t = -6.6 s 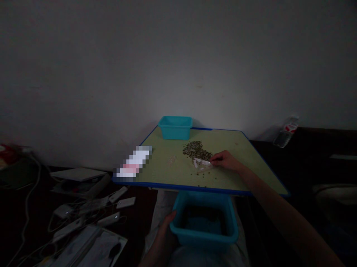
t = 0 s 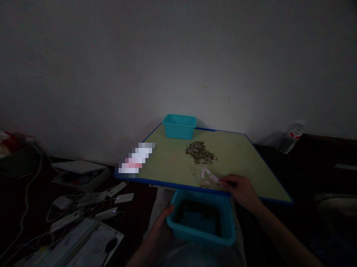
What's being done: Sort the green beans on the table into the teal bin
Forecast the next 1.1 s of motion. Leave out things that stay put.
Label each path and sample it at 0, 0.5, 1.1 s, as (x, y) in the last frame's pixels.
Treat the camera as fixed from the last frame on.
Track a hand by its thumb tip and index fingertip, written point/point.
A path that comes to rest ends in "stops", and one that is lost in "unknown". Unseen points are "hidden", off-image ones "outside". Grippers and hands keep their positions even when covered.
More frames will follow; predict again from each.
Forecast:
small clear plastic bag: (210, 177) (207, 168) (201, 178)
left hand: (177, 204)/(188, 204) (173, 202)/(184, 201) (170, 202)/(179, 201)
right hand: (223, 182)/(219, 182) (219, 173)/(215, 172) (216, 182)/(211, 182)

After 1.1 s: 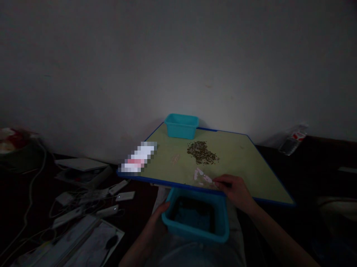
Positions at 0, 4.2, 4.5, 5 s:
small clear plastic bag: (203, 178) (207, 152) (205, 154) (203, 153)
left hand: (172, 201)/(181, 201) (171, 202)/(182, 198) (174, 202)/(185, 202) (177, 204)/(187, 205)
right hand: (218, 182)/(213, 183) (217, 156)/(214, 155) (215, 157)/(212, 156) (214, 158)/(211, 157)

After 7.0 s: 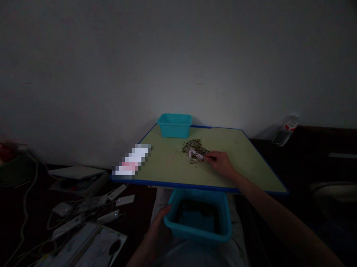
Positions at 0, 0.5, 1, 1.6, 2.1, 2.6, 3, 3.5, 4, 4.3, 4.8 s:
small clear plastic bag: (196, 156) (196, 155) (202, 157) (203, 154) (203, 156) (202, 156) (201, 156) (204, 154) (204, 154) (204, 154) (203, 157)
right hand: (207, 158)/(203, 158) (207, 158)/(203, 158) (213, 158)/(210, 158) (213, 156)/(210, 156) (214, 157)/(210, 157) (212, 157)/(209, 157) (212, 158)/(209, 158) (214, 156)/(211, 155) (214, 156)/(212, 155) (214, 157)/(211, 156) (213, 157)/(210, 158)

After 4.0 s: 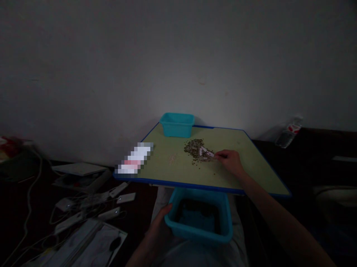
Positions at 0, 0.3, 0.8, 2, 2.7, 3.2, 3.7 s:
small clear plastic bag: (206, 154) (206, 154) (205, 156) (205, 156) (202, 156) (201, 155) (198, 160)
right hand: (217, 156)/(214, 155) (216, 157)/(213, 156) (215, 158)/(212, 158) (215, 158)/(212, 158) (213, 159)/(209, 158) (211, 158)/(208, 158) (209, 162)/(206, 162)

